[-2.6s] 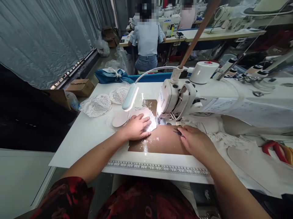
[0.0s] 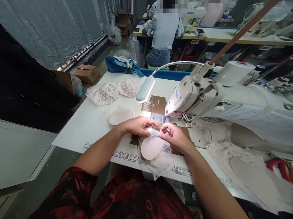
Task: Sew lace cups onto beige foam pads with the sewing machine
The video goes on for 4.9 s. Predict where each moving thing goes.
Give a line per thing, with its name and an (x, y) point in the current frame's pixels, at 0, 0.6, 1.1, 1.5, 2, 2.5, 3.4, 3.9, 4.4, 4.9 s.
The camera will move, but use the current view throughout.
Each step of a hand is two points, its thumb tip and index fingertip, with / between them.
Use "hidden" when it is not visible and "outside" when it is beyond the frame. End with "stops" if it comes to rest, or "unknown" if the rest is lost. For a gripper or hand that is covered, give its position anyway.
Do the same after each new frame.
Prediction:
black thread snips: (167, 131) (166, 135) (165, 132) (166, 128) (165, 135) (164, 136) (159, 133) (150, 139) (162, 127) (158, 126)
lace cup with beige foam pad: (155, 151) (153, 154) (155, 155) (153, 151) (150, 150) (151, 150) (151, 154) (147, 156) (171, 161) (171, 161)
lace cup with beige foam pad: (120, 117) (120, 117) (120, 117) (120, 117) (120, 117) (120, 117) (120, 117) (130, 122) (139, 136) (140, 138)
left hand: (150, 134)/(159, 127) (157, 139)/(153, 138) (160, 138)/(152, 139) (159, 136)/(155, 135) (157, 134)/(158, 136) (158, 135)/(155, 140) (158, 137)/(152, 140) (138, 117)/(138, 106) (147, 123)/(145, 124) (153, 132)/(154, 125)
right hand: (159, 134)/(161, 133) (160, 137)/(159, 138) (160, 131)/(161, 136) (166, 128)/(161, 127) (160, 136)/(157, 133) (158, 136)/(155, 133) (156, 133)/(154, 133) (153, 146)/(145, 144) (156, 133)/(153, 122) (152, 127)/(150, 130)

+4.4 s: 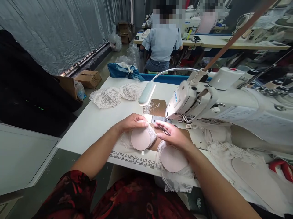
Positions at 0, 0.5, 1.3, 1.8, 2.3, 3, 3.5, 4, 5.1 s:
black thread snips: (163, 129) (159, 128) (161, 132) (161, 130) (162, 136) (162, 129) (157, 130) (160, 132) (171, 132)
lace cup with beige foam pad: (141, 137) (143, 141) (144, 145) (145, 145) (143, 143) (144, 143) (144, 143) (145, 144) (158, 136)
left hand: (149, 125)/(147, 127) (155, 134)/(155, 127) (156, 134)/(150, 137) (156, 134)/(152, 136) (142, 133)/(146, 129) (153, 132)/(153, 133) (154, 131)/(154, 133) (155, 132)/(154, 133) (156, 130)/(156, 127)
right hand: (157, 134)/(155, 124) (154, 129)/(152, 132) (157, 133)/(155, 132) (157, 130)/(156, 130) (155, 134)/(158, 140) (156, 130)/(153, 127) (156, 131)/(153, 129) (154, 133)/(153, 128) (168, 133)/(165, 136)

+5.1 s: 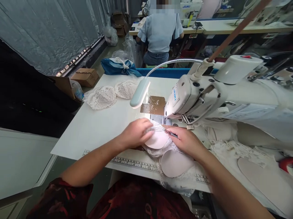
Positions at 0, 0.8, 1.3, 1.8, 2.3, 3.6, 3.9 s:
black thread snips: (171, 133) (168, 133) (168, 135) (168, 136) (166, 133) (135, 108) (131, 99)
lace cup with beige foam pad: (177, 167) (177, 167) (177, 167) (177, 167) (177, 167) (119, 90) (123, 91)
lace cup with beige foam pad: (156, 137) (154, 130) (153, 130) (152, 126) (151, 123) (97, 97) (96, 97)
left hand: (153, 132)/(154, 128) (157, 133)/(163, 121) (162, 133)/(165, 126) (161, 130)/(165, 126) (160, 127)/(164, 123) (103, 103)/(101, 107) (106, 99)/(104, 92)
right hand: (167, 134)/(164, 137) (170, 134)/(165, 129) (171, 135)/(164, 128) (170, 136)/(165, 130) (170, 136)/(164, 126) (135, 109)/(129, 103) (134, 105)/(128, 100)

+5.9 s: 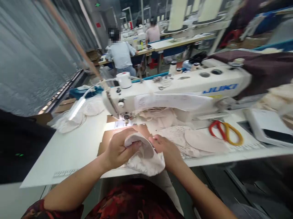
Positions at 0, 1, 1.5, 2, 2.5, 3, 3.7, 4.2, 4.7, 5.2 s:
lace cup with beige foam pad: (146, 157) (86, 157) (108, 194) (104, 173) (102, 157) (111, 156) (110, 162) (107, 163) stops
lace cup with beige foam pad: (139, 146) (68, 155) (103, 144) (77, 144) stops
left hand: (141, 143)/(144, 141) (52, 146)/(58, 156) (101, 151)/(105, 147) (90, 173)/(93, 149) (90, 170)/(93, 169) (102, 159)/(106, 164) (101, 166)/(108, 165) (104, 165)/(108, 153) (105, 158)/(107, 160) (105, 161)/(108, 158)
right hand: (150, 147)/(149, 139) (88, 148)/(91, 135) (105, 180)/(110, 169) unknown

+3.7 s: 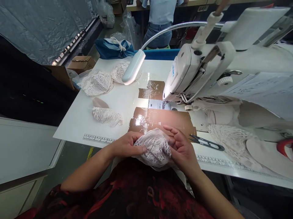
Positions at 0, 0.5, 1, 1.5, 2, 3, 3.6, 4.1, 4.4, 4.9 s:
lace cup with beige foam pad: (155, 148) (152, 149) (151, 151) (154, 152) (144, 120) (151, 114) (151, 108) (150, 106) (150, 105) (133, 114)
left hand: (148, 151)/(150, 150) (153, 152)/(154, 137) (153, 144)/(152, 145) (160, 150)/(156, 144) (143, 113)/(136, 119) (163, 115)/(164, 113) (161, 110)/(166, 108) (160, 109)/(163, 104) (158, 110)/(160, 103) (93, 105)/(89, 108)
right hand: (162, 143)/(161, 130) (156, 144)/(158, 148) (156, 142)/(157, 147) (161, 140)/(163, 145) (176, 128)/(173, 130) (171, 120)/(163, 118) (169, 118)/(160, 113) (169, 118)/(161, 112) (168, 117)/(161, 111) (167, 117)/(161, 113)

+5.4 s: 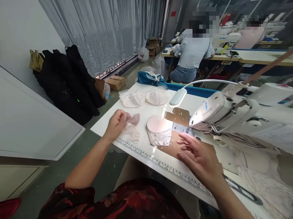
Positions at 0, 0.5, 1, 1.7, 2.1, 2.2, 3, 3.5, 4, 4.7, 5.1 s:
lace cup with beige foam pad: (159, 130) (158, 129) (129, 122) stops
lace cup with beige foam pad: (130, 127) (181, 179) (178, 178) (174, 175) (172, 168) (172, 168) (173, 171) (175, 171) (160, 127) (174, 134) (174, 130)
left hand: (127, 115)/(127, 118) (170, 139)/(170, 136) (151, 145)/(151, 131) (171, 168)/(180, 144) (164, 165)/(166, 161) (164, 163)/(167, 158) (178, 170)/(177, 163) (183, 161)/(180, 162) (162, 115)/(158, 118) (189, 140)/(188, 143) (187, 136)/(191, 135)
right hand: (177, 151)/(176, 134) (197, 170)/(184, 165) unknown

